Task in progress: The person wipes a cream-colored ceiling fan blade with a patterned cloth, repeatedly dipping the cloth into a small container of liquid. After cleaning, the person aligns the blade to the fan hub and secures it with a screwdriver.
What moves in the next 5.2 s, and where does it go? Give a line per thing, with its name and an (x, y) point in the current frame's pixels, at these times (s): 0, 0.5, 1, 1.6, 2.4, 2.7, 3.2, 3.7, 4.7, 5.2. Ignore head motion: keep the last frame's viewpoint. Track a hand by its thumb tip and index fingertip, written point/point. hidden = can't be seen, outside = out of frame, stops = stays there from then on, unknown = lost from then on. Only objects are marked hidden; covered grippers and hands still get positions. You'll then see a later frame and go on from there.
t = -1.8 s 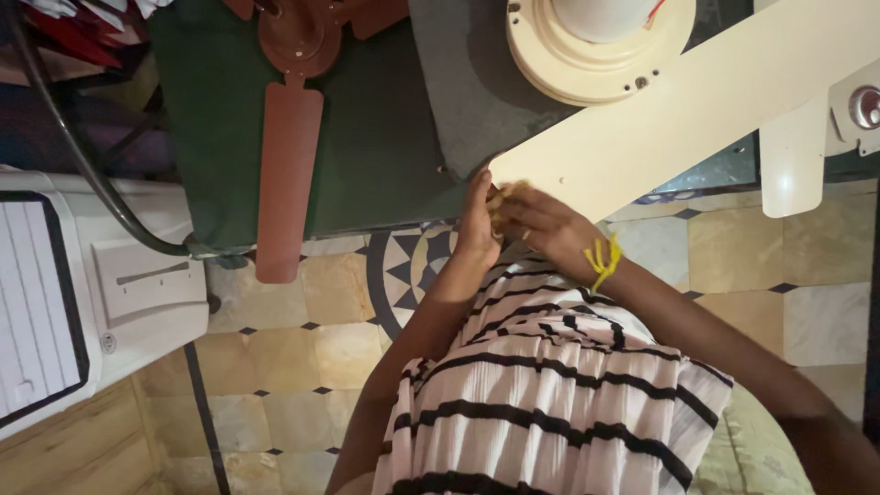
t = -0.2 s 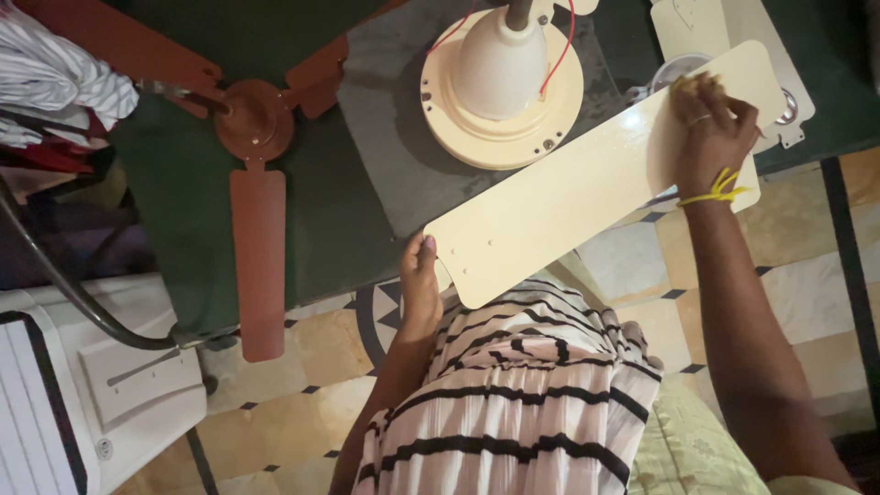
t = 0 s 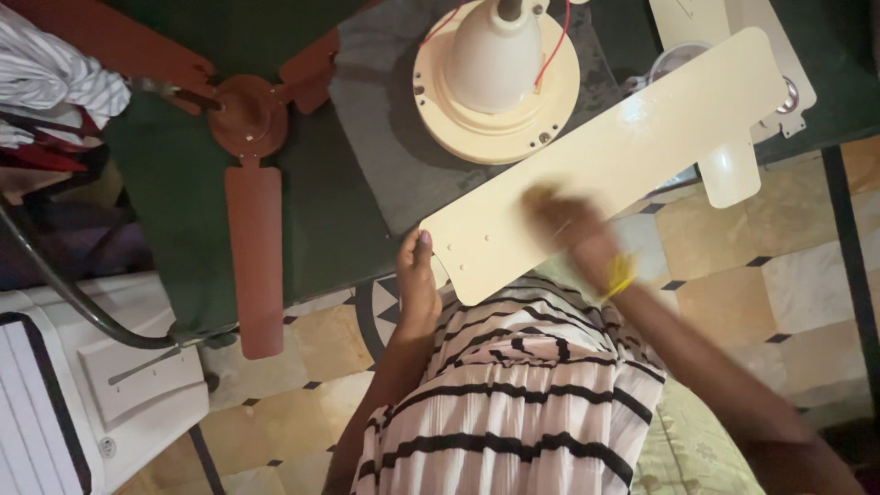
detached cream fan blade: (605, 165) (605, 172) (595, 180) (588, 170) (580, 141) (584, 140) (557, 156) (559, 140) (559, 153) (569, 162)
yellow patterned wiping cloth: (539, 201) (672, 135) (762, 49) (529, 224) (483, 145) (485, 140) (445, 196) (419, 278) (540, 196) (578, 120)
left hand: (424, 235)/(434, 228) (424, 240)/(431, 232) (421, 242)/(428, 231) (420, 229)/(427, 222) (411, 259)/(435, 206) (424, 252)/(442, 207) (395, 240)/(440, 208) (396, 235)/(425, 197) (407, 250)/(430, 218) (442, 266)/(445, 241)
right hand: (563, 219)/(549, 199) (668, 167)/(659, 139) (757, 91)/(752, 55) (542, 250)/(516, 236) (490, 178)/(482, 158) (483, 160)/(476, 141) (474, 233)/(448, 220) (456, 306)/(434, 299) (551, 203)/(536, 184) (576, 158)/(557, 134)

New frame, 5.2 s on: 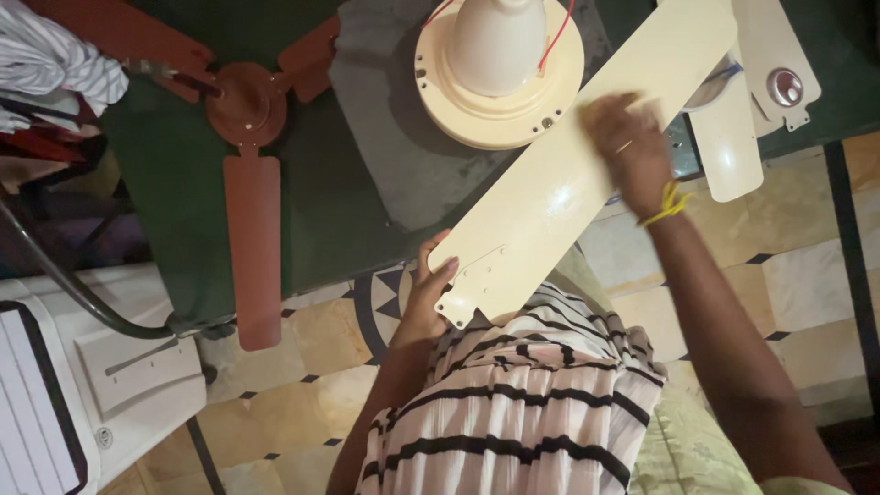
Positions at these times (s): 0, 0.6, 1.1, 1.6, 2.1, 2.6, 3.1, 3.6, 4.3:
detached cream fan blade: (584, 158) (564, 179) (564, 172) (554, 173) (569, 177) (567, 165) (585, 143) (583, 147) (584, 134)
yellow patterned wiping cloth: (594, 115) (651, 39) (540, 222) (671, 18) (566, 150) (687, 42) (461, 265) (555, 228) (437, 228)
left hand: (455, 261)/(458, 236) (442, 271)/(442, 253) (436, 269)/(434, 250) (436, 269)/(436, 251) (426, 266)/(439, 253) (413, 264)/(432, 248) (423, 241)/(449, 234) (467, 234)/(480, 222) (402, 235)/(459, 206)
right hand: (591, 154)/(573, 129) (653, 79)/(633, 49) (547, 246)/(536, 221) (645, 67)/(657, 27) (573, 184)/(544, 153) (660, 79)/(676, 40) (478, 315)/(444, 296) (564, 235)/(541, 236) (452, 275)/(424, 235)

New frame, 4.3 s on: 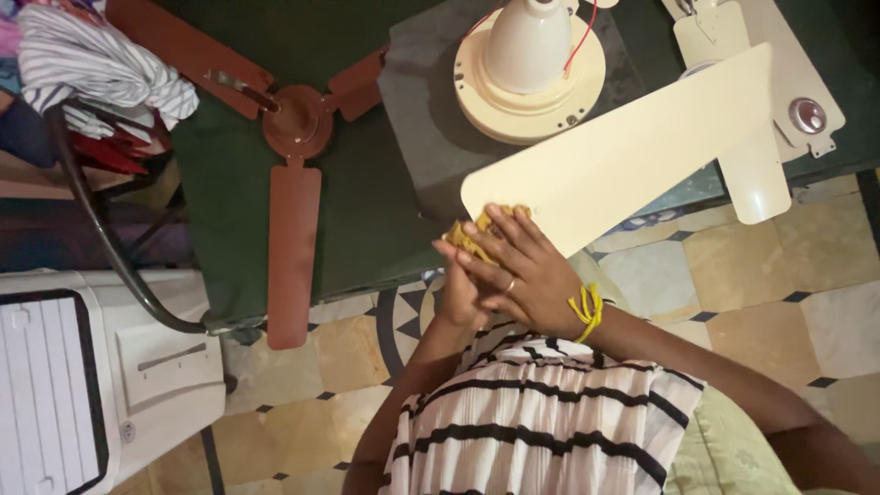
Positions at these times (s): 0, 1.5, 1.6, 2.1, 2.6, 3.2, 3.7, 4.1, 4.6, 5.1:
detached cream fan blade: (619, 154) (555, 187) (555, 186) (653, 141) (756, 185) (686, 168) (609, 155) (598, 156) (578, 145) (578, 145)
yellow patterned wiping cloth: (478, 230) (630, 168) (611, 176) (726, 199) hidden hidden hidden hidden (679, 246) (663, 227)
cream fan motor with downrod and one blade: (529, 73) (529, 73) (529, 73) (529, 73) (457, 133) (383, 165) (399, 157) (414, 151) (426, 149) (371, 167)
left hand: (441, 240)/(496, 218) (398, 260)/(424, 239) (396, 259)/(422, 240) (429, 255)/(465, 234) (463, 94)/(444, 63) (320, 100)/(334, 95) (348, 82)/(360, 88) (379, 92)/(364, 59) (394, 115)/(358, 88) (479, 207)/(441, 192)
right hand: (489, 276)/(468, 235) (632, 181)/(633, 156) (633, 179)/(621, 164) (731, 184)/(736, 189) (857, 201)/(812, 192) (702, 176)/(680, 158) (578, 190)/(588, 201) (593, 208)/(621, 226) (676, 234)/(673, 237) (649, 217)/(665, 215)

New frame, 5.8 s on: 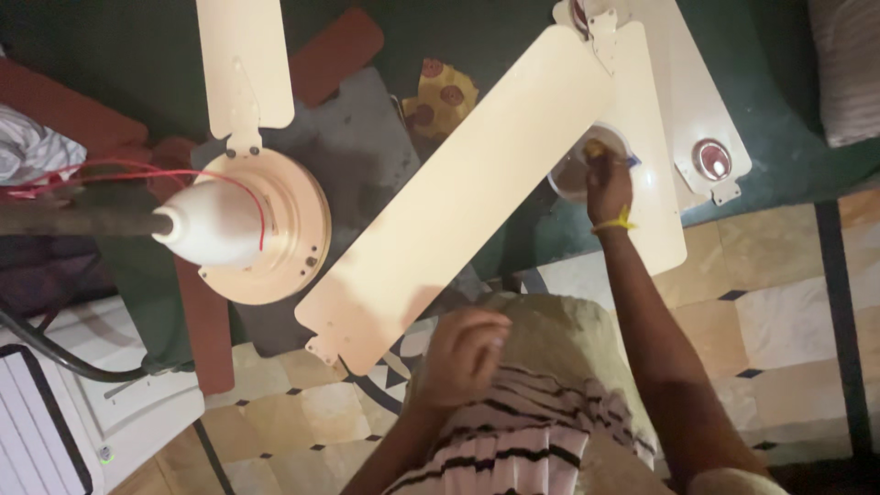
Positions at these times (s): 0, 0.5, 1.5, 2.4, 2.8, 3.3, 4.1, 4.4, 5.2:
yellow patterned wiping cloth: (595, 148) hidden hidden (574, 139) (582, 165) (560, 182) (637, 174) (656, 188) (571, 207)
left hand: (495, 340)/(498, 333) (551, 351)/(558, 346) (553, 349)/(561, 342) (558, 179)/(546, 145) (559, 157)/(561, 150) (519, 191)/(533, 182) (538, 188)/(521, 186) (621, 247)/(596, 185) (557, 197)/(593, 196)
right hand: (593, 169)/(602, 159) (565, 161)/(566, 157) (597, 141)/(590, 146) (574, 155)/(575, 130) (611, 161)/(619, 155) (626, 165)/(633, 146) (778, 127)/(749, 116) (730, 150)/(694, 142) (591, 262)/(590, 235)

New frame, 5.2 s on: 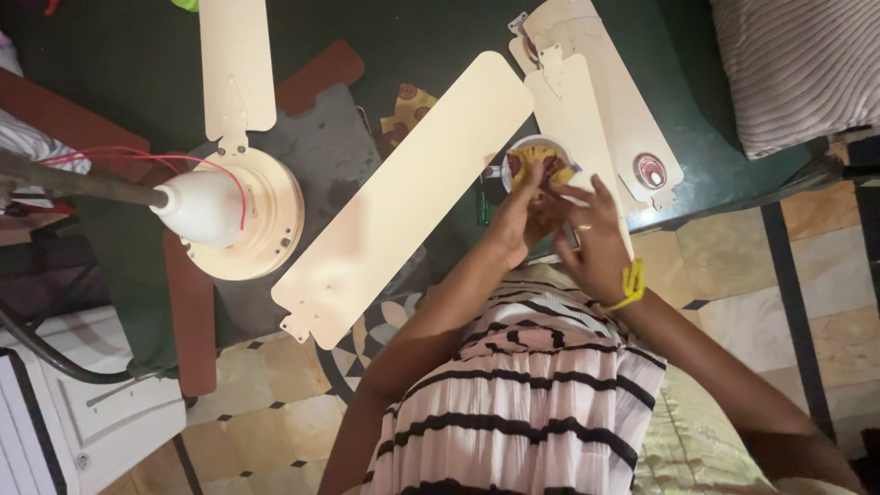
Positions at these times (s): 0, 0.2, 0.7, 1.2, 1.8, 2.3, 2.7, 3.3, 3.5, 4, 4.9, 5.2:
yellow patterned wiping cloth: (540, 179) (560, 189) (543, 178) (539, 169) (553, 175) (552, 150) (562, 146) (573, 143) (575, 141) (549, 139) (343, 234) (317, 253)
left hand: (528, 170)/(560, 175) (572, 211)/(574, 207) (534, 177)/(547, 183) (532, 163)/(541, 179) (569, 184)/(552, 158) (559, 168)/(552, 161) (565, 163)/(552, 139) (561, 137)/(560, 125) (558, 128)/(560, 122) (548, 153)/(533, 133) (307, 252)/(316, 242) (317, 275)/(301, 255)
right hand: (562, 225)/(559, 197) (575, 206)/(577, 174) (564, 184)/(560, 161) (554, 176)/(552, 154) (557, 166)/(568, 159) (559, 171)/(552, 137) (565, 151)/(571, 135) (561, 154)/(566, 151) (560, 153)/(562, 154) (583, 141)/(572, 127) (373, 213)/(384, 198) (335, 238)/(342, 224)

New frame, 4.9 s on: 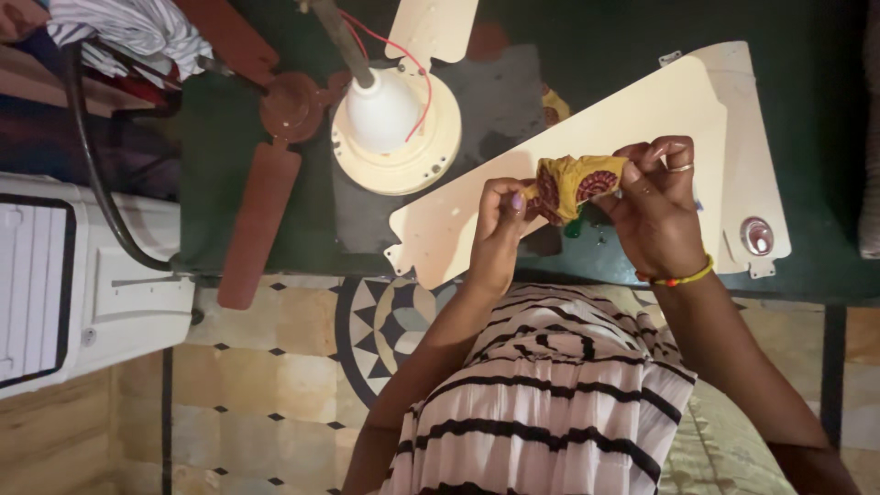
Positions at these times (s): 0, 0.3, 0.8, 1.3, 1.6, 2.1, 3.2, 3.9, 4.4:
detached cream fan blade: (557, 162) (557, 162) (557, 162) (557, 162) (557, 162) (586, 165) (605, 180) (609, 187) (567, 185)
yellow patterned wiping cloth: (575, 184) (545, 193) (500, 226) (529, 203) (499, 202) (498, 196) (476, 232) (551, 233) (501, 205)
left hand: (522, 192)/(527, 187) (524, 216)/(510, 194) (450, 204)/(450, 186) (431, 200)/(427, 200) (413, 235)/(397, 227) (425, 265)/(424, 261) (424, 256)/(433, 259) (414, 259)/(422, 263) (501, 282)/(485, 212)
right hand: (628, 171)/(650, 160) (588, 181)/(606, 169) (560, 217)/(563, 204) (624, 152)/(630, 150) (564, 182)/(559, 169) (491, 224)/(502, 178) (486, 261)/(476, 224) (553, 261)/(537, 228) (493, 258)/(484, 221)

